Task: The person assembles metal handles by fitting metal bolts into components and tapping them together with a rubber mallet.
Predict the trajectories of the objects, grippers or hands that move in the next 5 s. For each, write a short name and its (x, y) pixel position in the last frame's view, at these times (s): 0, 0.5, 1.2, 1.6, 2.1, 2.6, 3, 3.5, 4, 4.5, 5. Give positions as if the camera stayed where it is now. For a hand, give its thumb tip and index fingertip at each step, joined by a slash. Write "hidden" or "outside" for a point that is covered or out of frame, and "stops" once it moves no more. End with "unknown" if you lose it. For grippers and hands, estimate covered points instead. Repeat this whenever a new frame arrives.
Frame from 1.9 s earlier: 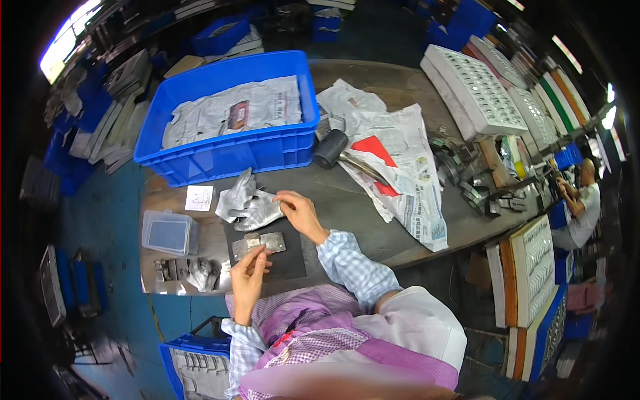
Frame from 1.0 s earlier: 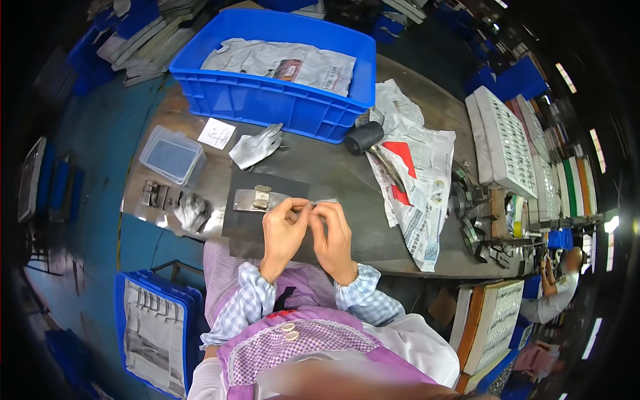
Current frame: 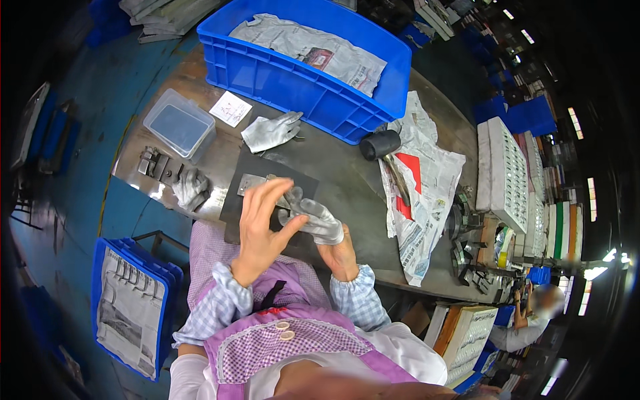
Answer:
left hand: (301, 212)/(296, 200) (265, 197)/(262, 184) (300, 268)/(314, 260) (305, 269)/(315, 258) (314, 236)/(316, 224) (329, 229)/(326, 222) (346, 197)/(339, 194) (352, 205)/(339, 204) (337, 233)/(327, 231) (314, 200)/(319, 185) (299, 207)/(308, 196)
right hand: (327, 223)/(314, 207) (304, 230)/(300, 214) (312, 234)/(308, 227) (307, 229)/(303, 222) (322, 212)/(307, 202) (329, 205)/(321, 189) (359, 165)/(354, 139) (307, 142)/(309, 117) (332, 137)/(336, 127) (294, 139)/(305, 121) (270, 153)/(284, 129)

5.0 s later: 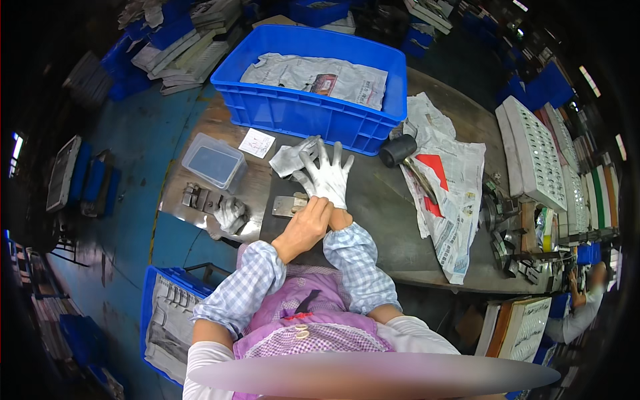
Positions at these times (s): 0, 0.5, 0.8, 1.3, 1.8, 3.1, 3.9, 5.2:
left hand: (325, 218)/(330, 207) (340, 225)/(342, 225) (319, 221)/(319, 218) (255, 206)/(255, 200) (261, 237)/(265, 248) (261, 240)/(270, 235) (255, 234)/(250, 206) (248, 177)/(244, 171)
right hand: (293, 176)/(301, 153) (317, 164)/(329, 148) (313, 175)/(310, 165) (272, 167)/(275, 164) (260, 234)/(254, 229) (268, 239)/(263, 231) (255, 251)/(254, 244) (240, 226)/(236, 219)

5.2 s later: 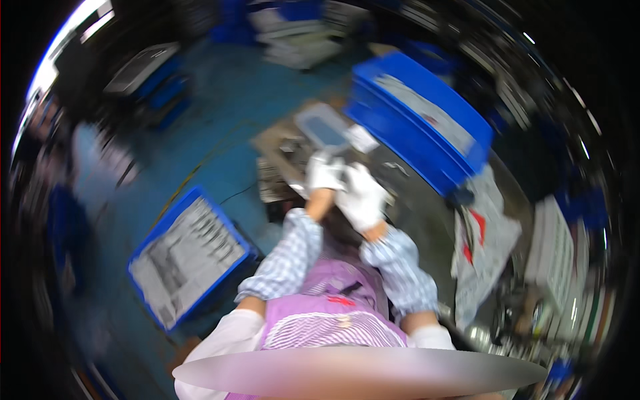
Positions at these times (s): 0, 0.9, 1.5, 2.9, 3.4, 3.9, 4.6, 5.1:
bent steel handle: hidden hidden (453, 131) (421, 166) (405, 192) stops
bent steel handle: hidden hidden hidden (475, 184) (475, 184) (467, 183) (430, 195) (421, 203)
bent steel handle: hidden hidden hidden hidden (381, 115) (384, 83) (391, 158) (369, 151)
bent steel handle: hidden hidden hidden hidden hidden (386, 87) (400, 148) (378, 163)
left hand: (343, 160)/(339, 153) (361, 163)/(379, 159) (381, 167)/(376, 160) (377, 129)/(371, 120) (387, 115)/(384, 116) (389, 83)/(392, 83) (387, 150)/(387, 151) (359, 169)/(368, 172)
right hand: (341, 189)/(341, 181) (366, 210)/(362, 215) (448, 151)/(447, 146) (434, 195)/(430, 185) (419, 212)/(420, 205) (462, 201)/(458, 191) (429, 209)/(432, 204) (423, 226)/(429, 221)

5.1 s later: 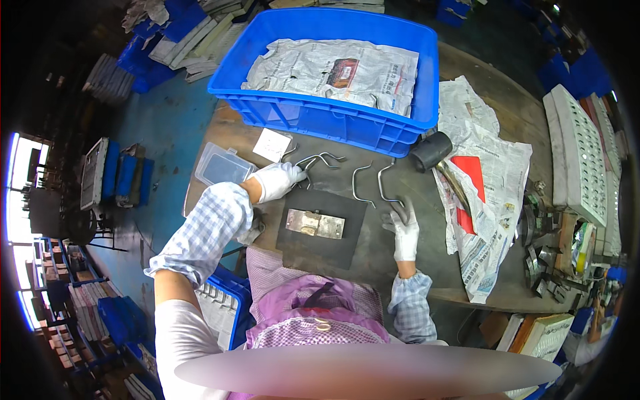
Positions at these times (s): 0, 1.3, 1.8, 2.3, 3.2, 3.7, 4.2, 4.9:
black rubber mallet: (434, 156) (434, 156) (426, 150) (401, 246) (413, 262) (420, 237) stops
bent steel handle: (289, 155) (279, 150) (278, 170) stops
bent steel handle: (307, 162) (308, 159) (266, 217) (288, 257) (307, 254) (305, 252) (312, 254) (311, 220)
clear plastic box: (223, 168) (220, 152) (226, 151) stops
left hand: (288, 183)/(300, 178) (302, 164)/(299, 159) (271, 231)/(265, 230) (287, 267)/(279, 266) (307, 243)/(308, 257) (303, 246)/(308, 265) (298, 252)/(308, 246) (306, 239)/(288, 213)
right hand: (393, 212)/(404, 197) (379, 208)/(380, 198) (441, 162)/(449, 161) (401, 259)/(414, 254) (412, 268)/(416, 260) (366, 273)/(366, 248) (333, 270)/(329, 257) (333, 233)/(331, 219)

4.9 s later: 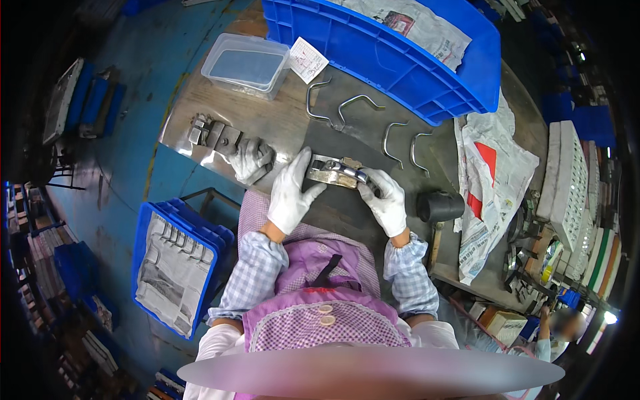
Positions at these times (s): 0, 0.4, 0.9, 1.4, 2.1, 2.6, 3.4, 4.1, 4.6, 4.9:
curved metal fitting jig: (336, 176) (340, 178) (337, 171) (344, 160) (348, 178) (341, 172) (341, 172) (338, 180) (335, 179) (333, 177)
bent steel handle: (337, 167) (341, 171) (339, 161) (352, 135) (353, 174) (288, 219) (348, 199) (338, 172) stops
left hand: (322, 189)/(310, 153) (324, 190)/(310, 160) (320, 180)/(308, 154) (330, 163)/(314, 143) (332, 193)/(338, 168) (295, 223)/(283, 221) (340, 207)/(327, 207) (324, 187)/(311, 156) (321, 191)/(308, 162) (316, 186)/(304, 159)
right hand: (361, 186)/(363, 171) (372, 185)/(376, 171) (352, 192)/(367, 171) (359, 176)/(374, 156) (359, 191)/(357, 173) (431, 217)/(430, 214) (454, 244)/(453, 233) (355, 186)/(358, 170) (361, 193)/(367, 176) (353, 195)/(366, 176)

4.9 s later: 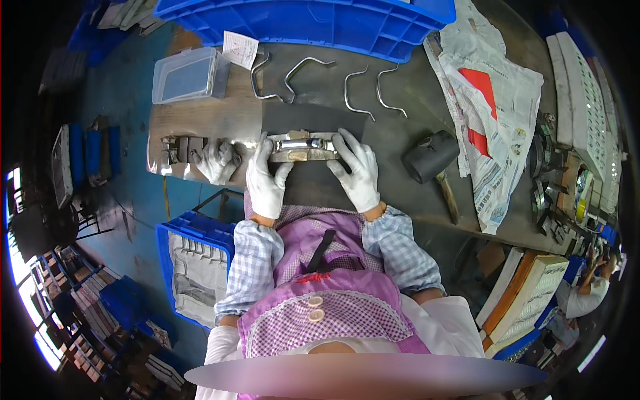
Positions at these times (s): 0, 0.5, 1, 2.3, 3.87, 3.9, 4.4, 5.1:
black rubber mallet: (433, 162) (433, 162) (433, 162) (412, 146) (428, 154) stops
curved metal fitting jig: (300, 151) (301, 134) (306, 128) (299, 147) (306, 152) (306, 152) (302, 137) (308, 149)
bent steel handle: (301, 143) (300, 103) (304, 94) (302, 183) (306, 144) (306, 143) (301, 103) (306, 138)
left hand: (290, 164)/(267, 142) (289, 140)/(268, 129) (293, 133)/(272, 127) (295, 190)/(290, 185) (295, 162)/(268, 138) (295, 162)/(268, 140) (288, 141)/(270, 127) (294, 162)/(273, 142)
right hand: (328, 163)/(335, 139) (321, 141)/(334, 119) (327, 137)/(338, 114) (416, 166)/(423, 154) (333, 160)/(336, 139) (332, 162)/(336, 139) (321, 144)/(334, 120) (331, 159)/(338, 134)

